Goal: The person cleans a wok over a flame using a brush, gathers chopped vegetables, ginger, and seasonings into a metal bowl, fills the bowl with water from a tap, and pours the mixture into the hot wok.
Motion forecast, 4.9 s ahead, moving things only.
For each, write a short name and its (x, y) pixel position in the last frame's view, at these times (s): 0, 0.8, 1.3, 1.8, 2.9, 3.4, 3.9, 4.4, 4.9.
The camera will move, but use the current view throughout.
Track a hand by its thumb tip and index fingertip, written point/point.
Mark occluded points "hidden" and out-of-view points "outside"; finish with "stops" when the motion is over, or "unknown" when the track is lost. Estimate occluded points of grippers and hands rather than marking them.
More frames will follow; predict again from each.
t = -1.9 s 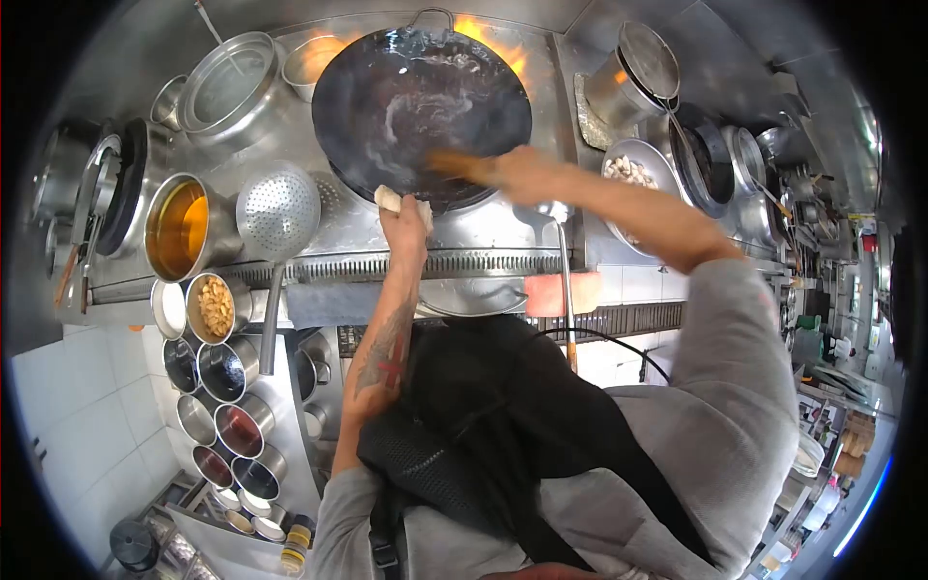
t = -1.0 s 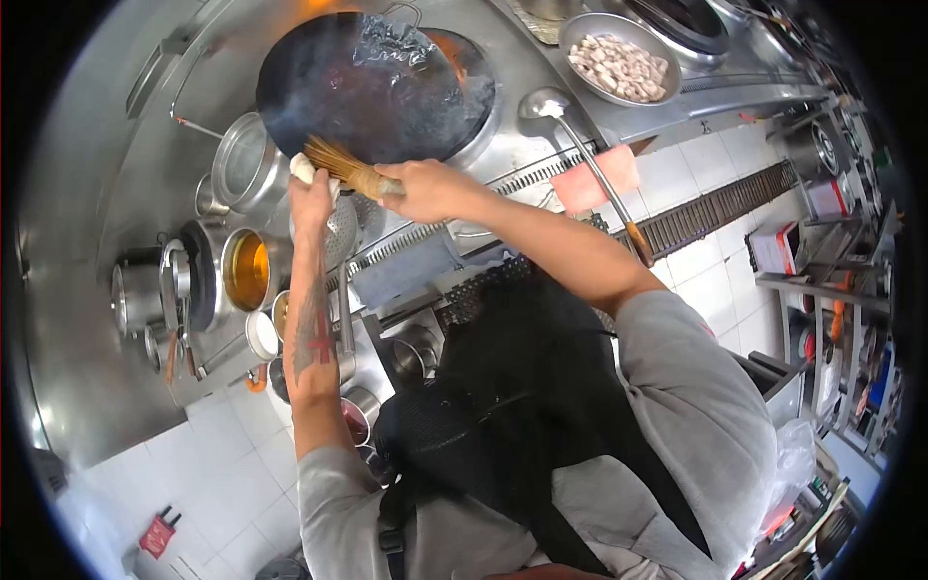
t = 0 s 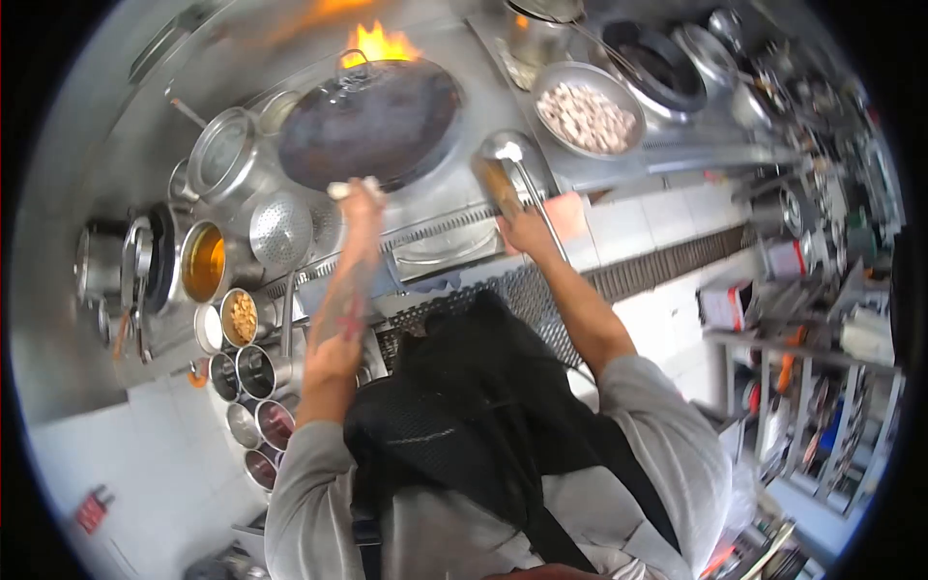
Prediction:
black wok: (370, 126) (371, 120) (371, 120) (371, 120) (372, 126) (355, 114) (352, 135) (373, 123) (375, 121)
long steel ladle: (534, 196) (255, 118) (214, 161) (353, 36) (511, 126) (477, 135) (479, 148) (537, 168) (537, 200)
beige rag: (351, 190) (297, 277) (274, 317) (336, 282) (364, 182) (260, 158) (283, 186) (372, 185) (343, 271)
left hand: (356, 173)/(355, 174) (291, 275)/(295, 257) (270, 317)/(268, 297) (334, 282)/(338, 258) (367, 163)/(369, 165) (277, 166)/(264, 156) (291, 167)/(295, 176) (363, 173)/(373, 176) (357, 254)/(336, 271)
right hand: (502, 213)/(509, 199) (283, 137)/(292, 135) (210, 158)/(213, 162) (364, 35)/(369, 37) (549, 241)/(553, 242) (526, 227)/(532, 228) (515, 236)/(517, 234) (555, 256)/(563, 246) (500, 280)/(500, 261)

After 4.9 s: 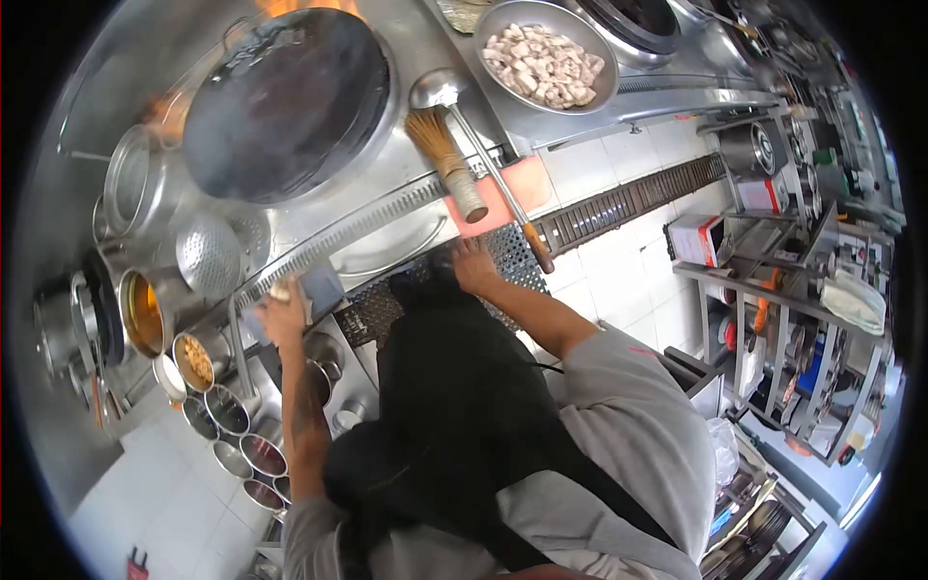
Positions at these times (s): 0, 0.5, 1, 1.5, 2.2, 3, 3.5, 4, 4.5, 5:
blue-grey hand towel: (388, 293) (390, 292) (371, 321) (391, 298) hidden hidden hidden hidden hidden hidden
left hand: (291, 275)/(274, 294) (383, 344)/(377, 345) (379, 323)/(383, 323) (388, 295)/(397, 295) (610, 345)/(602, 341) (697, 295)/(697, 286) (763, 356)/(761, 353) (755, 412)/(753, 412) (726, 429)/(725, 422) (736, 450)/(736, 444)
right hand: (457, 263)/(454, 240) (394, 310)/(397, 304) (393, 337)/(397, 328) (448, 342)/(439, 316) (565, 384)/(565, 380) (756, 447)/(752, 460) (775, 464)/(763, 474) (769, 423)/(761, 426) (759, 467)/(753, 473) (737, 495)/(733, 498)

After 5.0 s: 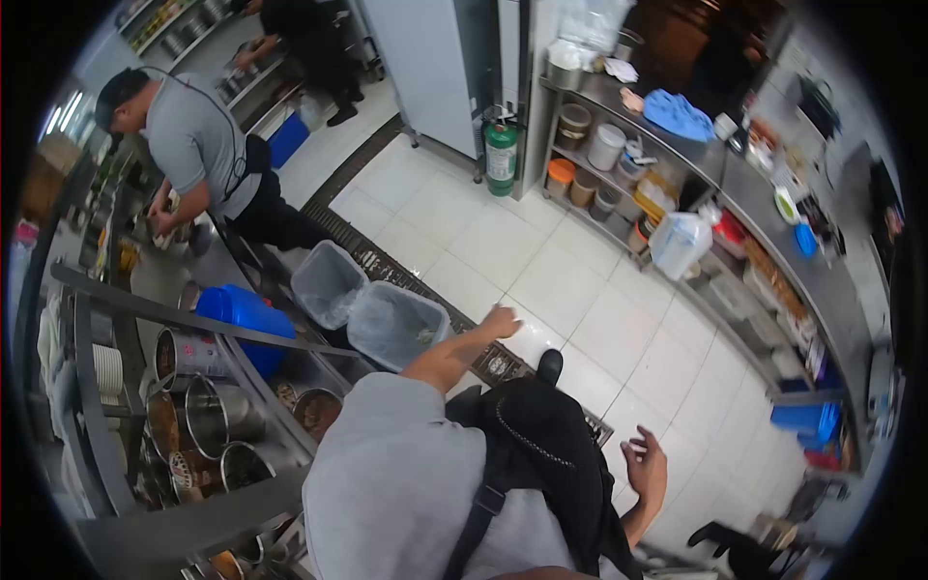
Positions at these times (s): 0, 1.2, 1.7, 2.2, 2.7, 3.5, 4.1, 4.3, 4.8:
left hand: (520, 323)/(508, 319) (338, 125)/(336, 131) (333, 177)/(334, 185) (264, 108)/(265, 114) (270, 136)/(269, 142) (258, 100)/(259, 104) (223, 79)/(223, 83) stops
right hand: (626, 440)/(642, 422) (508, 165)/(514, 172) (355, 59)/(358, 59) (372, 82)/(375, 85) (289, 62)/(293, 63) (286, 41)/(288, 42) (292, 44)/(296, 45) (296, 44)/(300, 45) (287, 43)/(291, 45)

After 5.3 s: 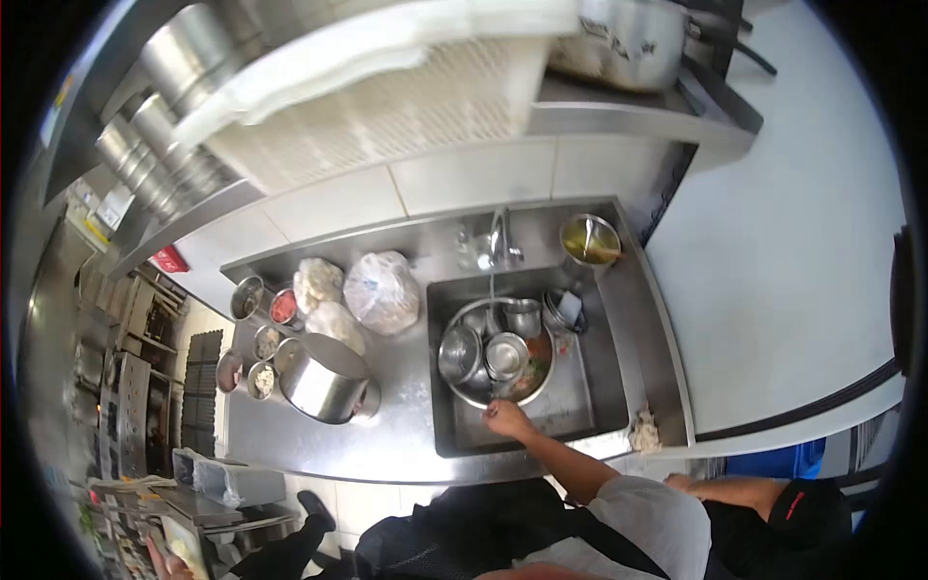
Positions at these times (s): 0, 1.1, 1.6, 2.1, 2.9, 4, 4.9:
tall stack of steel pots: (196, 61) (196, 61) (213, 112) (224, 101) (242, 84) stops
stack of wide steel pots: (171, 142) (171, 142) (171, 142) (171, 142) (158, 157) (166, 147) (166, 147)
stack of steel pots: (138, 167) (138, 167) (138, 167) (138, 167) (138, 167) (117, 199) (96, 215)
left hand: (276, 550)/(279, 558) (137, 290)/(139, 289) (141, 154)/(158, 131) unknown
right hand: (482, 411)/(489, 410) (175, 239)/(180, 218) (146, 131)/(202, 75) unknown

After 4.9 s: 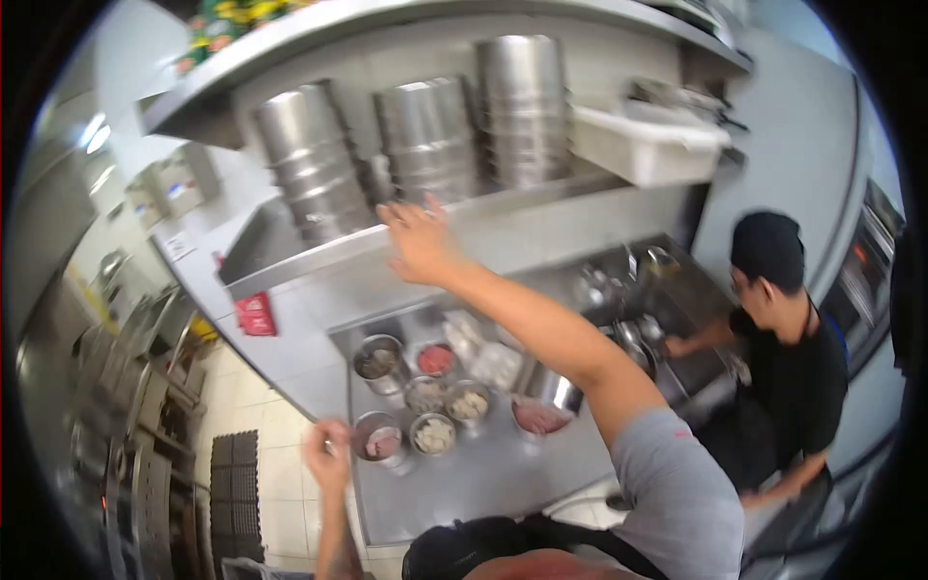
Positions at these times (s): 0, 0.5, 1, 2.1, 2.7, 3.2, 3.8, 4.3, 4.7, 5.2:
left hand: (334, 416)/(338, 419) (415, 431)/(417, 431) (483, 528)/(483, 526) (618, 471)/(616, 465) (634, 450)/(632, 451) (631, 431)/(630, 433) (583, 439)/(579, 441) (538, 506)/(543, 509) outside outside
right hand: (389, 258)/(386, 200) (408, 253)/(413, 218) (407, 264)/(422, 210) (663, 503)/(663, 489) (668, 498)/(672, 486) (663, 523)/(672, 513) (668, 364)/(664, 364) (641, 341)/(640, 336) (599, 411)/(595, 409) outside

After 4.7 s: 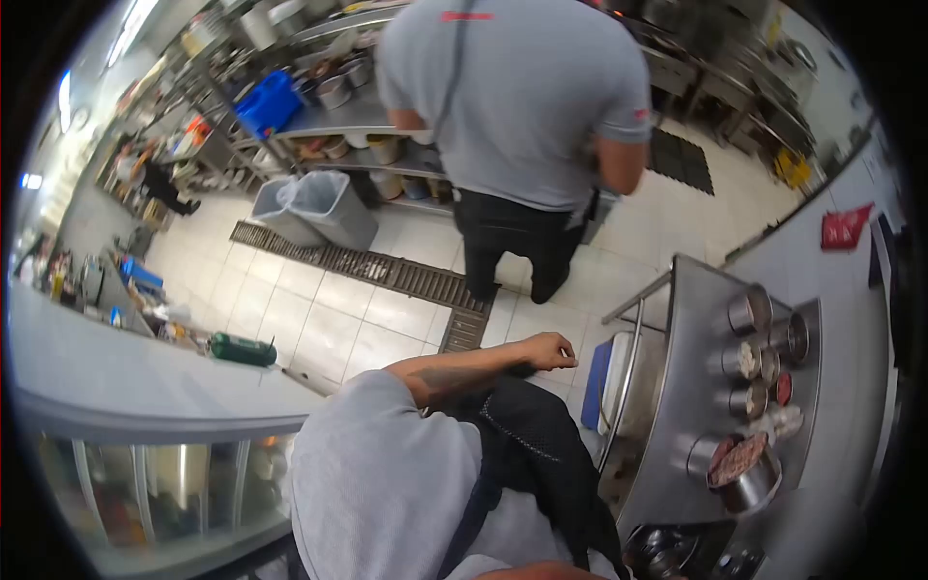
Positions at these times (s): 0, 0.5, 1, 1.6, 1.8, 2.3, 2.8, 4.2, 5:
left hand: (575, 363)/(568, 358) (366, 356)/(360, 362) (311, 360)/(309, 366) (305, 372)/(306, 379) (312, 380)/(312, 387) (320, 363)/(319, 371) (316, 377)/(315, 384) stops
right hand: (690, 509)/(689, 507) (518, 421)/(520, 420) (430, 376)/(439, 375) (433, 375)/(439, 378) (432, 379)/(438, 382) (438, 388)/(443, 391) (443, 391)/(449, 395) (447, 397)/(451, 402) (448, 402)/(454, 404)

